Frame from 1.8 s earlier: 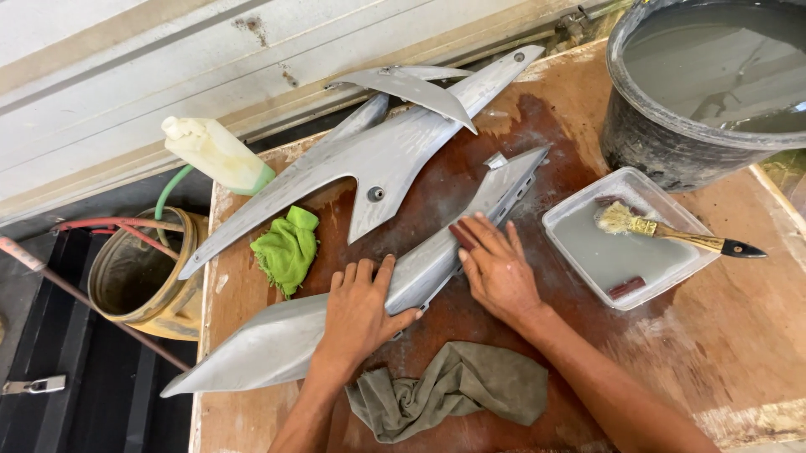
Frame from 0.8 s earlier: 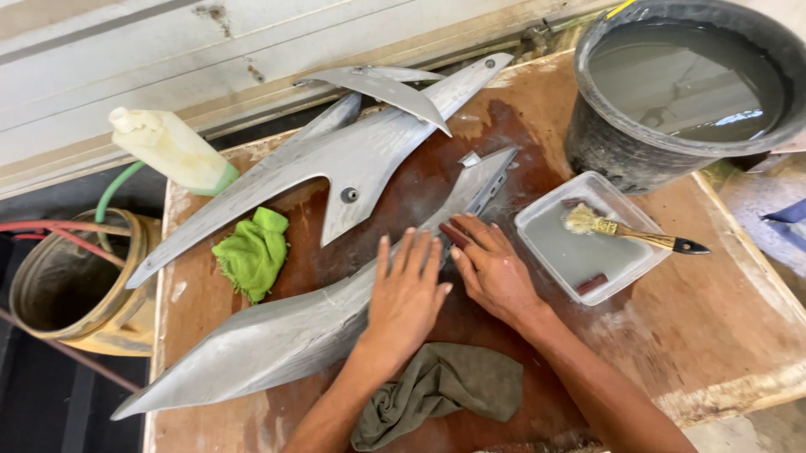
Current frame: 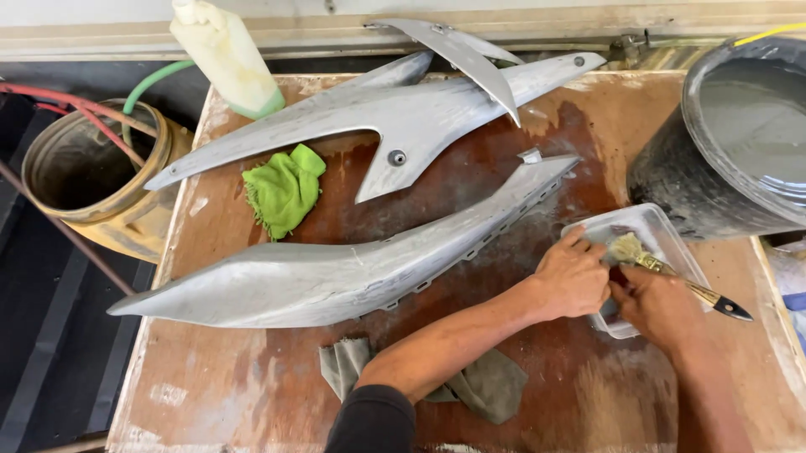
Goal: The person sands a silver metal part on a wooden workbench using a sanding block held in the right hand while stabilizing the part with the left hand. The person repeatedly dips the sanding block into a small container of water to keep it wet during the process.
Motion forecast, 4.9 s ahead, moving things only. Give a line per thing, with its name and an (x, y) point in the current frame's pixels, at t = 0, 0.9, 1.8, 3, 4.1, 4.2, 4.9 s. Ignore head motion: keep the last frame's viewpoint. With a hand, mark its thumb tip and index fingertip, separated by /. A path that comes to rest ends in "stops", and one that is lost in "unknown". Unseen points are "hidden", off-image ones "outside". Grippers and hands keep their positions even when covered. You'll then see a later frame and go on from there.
long curved silver panel: (353, 277) (338, 276) stops
dark red sanding block: hidden (439, 254) (457, 236) (450, 248) (441, 250) (435, 250) (436, 243)
left hand: (600, 289)/(585, 278) (414, 294)/(397, 230) stops
right hand: (619, 291)/(623, 290) (433, 270)/(424, 240) (446, 256)/(446, 223) (444, 261)/(441, 246) (437, 261)/(428, 241) (434, 264)/(423, 242) (430, 254)/(431, 258)

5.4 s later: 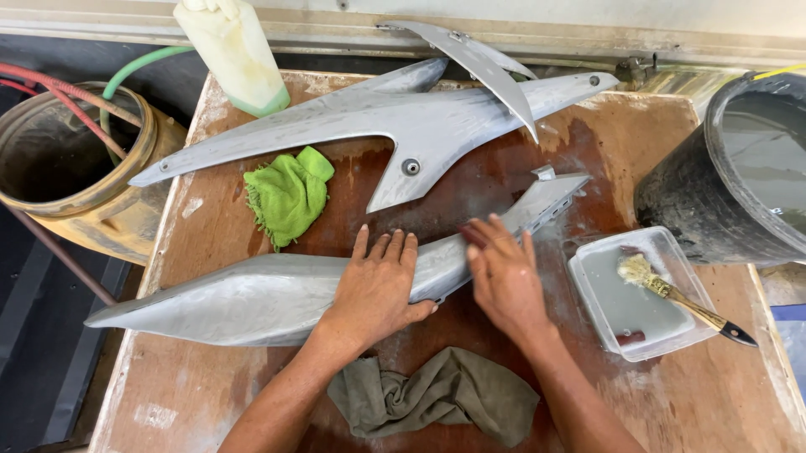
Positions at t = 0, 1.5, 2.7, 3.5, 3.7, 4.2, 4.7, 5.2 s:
dark red sanding block: (476, 240) (491, 249) (446, 281) (472, 258) (442, 280) (442, 276) (447, 266) (450, 261)
right hand: (469, 249)/(468, 252) (485, 262)/(481, 244) (442, 298)/(437, 267) (463, 273)/(464, 244) (434, 296)/(430, 263) (438, 292)/(429, 264) (445, 278)/(440, 266) (448, 276)/(440, 253)

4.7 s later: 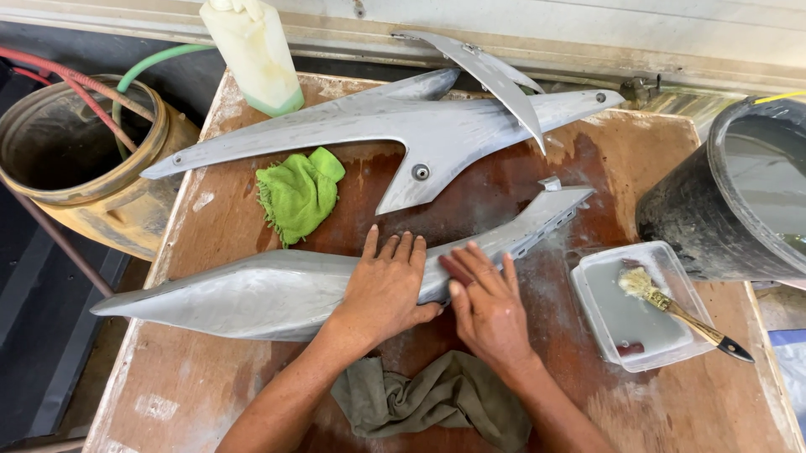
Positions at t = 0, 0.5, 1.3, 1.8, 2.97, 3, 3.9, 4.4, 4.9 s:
dark red sanding block: (456, 271) (460, 265) (479, 253) (501, 243) (470, 257) (461, 262) (481, 249) (477, 248) (501, 240)
right hand: (454, 282)/(449, 270) (457, 279)/(449, 258) (476, 264)/(475, 269) (495, 253)/(490, 247) (464, 272)/(459, 268) (460, 276)/(453, 267) (475, 260)/(472, 258) (468, 259)/(467, 260) (495, 250)/(491, 249)

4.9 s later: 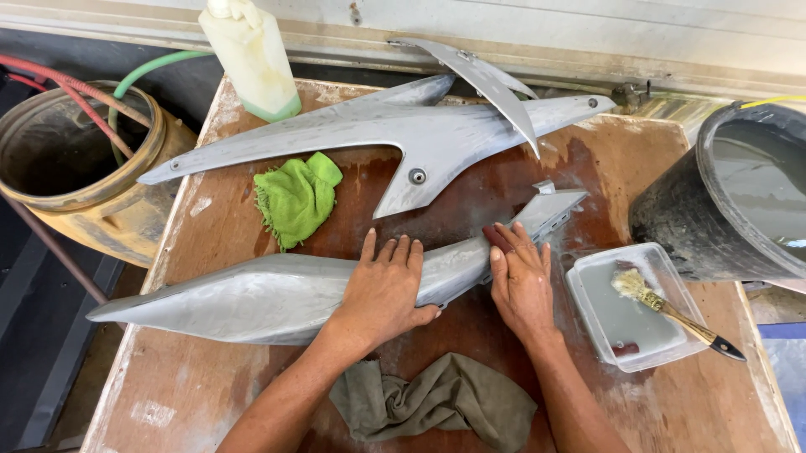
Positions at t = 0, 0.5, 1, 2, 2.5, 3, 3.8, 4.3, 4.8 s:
dark red sanding block: (497, 242) (486, 251) (480, 263) (505, 248) (511, 253) (472, 273) (457, 283) (466, 275) (474, 268)
right hand: (492, 251)/(488, 251) (483, 262)/(479, 264) (477, 276)/(470, 269) (500, 259)/(495, 245) (505, 265)/(502, 242) (469, 288)/(464, 262) (452, 300)/(451, 267) (462, 294)/(460, 263) (470, 285)/(468, 259)

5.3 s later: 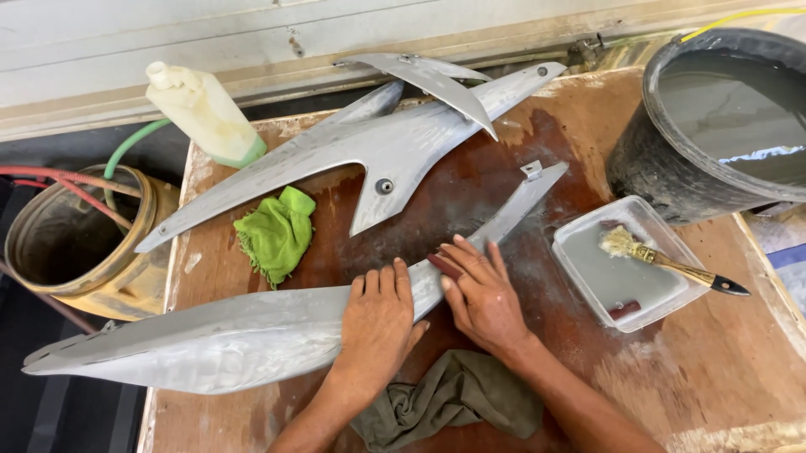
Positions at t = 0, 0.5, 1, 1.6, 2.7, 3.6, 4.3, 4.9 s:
dark red sanding block: (445, 267) (450, 263) (454, 260) (432, 274) (492, 236) (463, 261) (459, 265) (450, 275)
right hand: (446, 283)/(438, 261) (448, 277)/(447, 280) (452, 274)/(454, 277) (427, 290)/(432, 296) (488, 248)/(485, 245) (461, 276)/(458, 273) (455, 279)/(449, 267) (447, 289)/(435, 261)

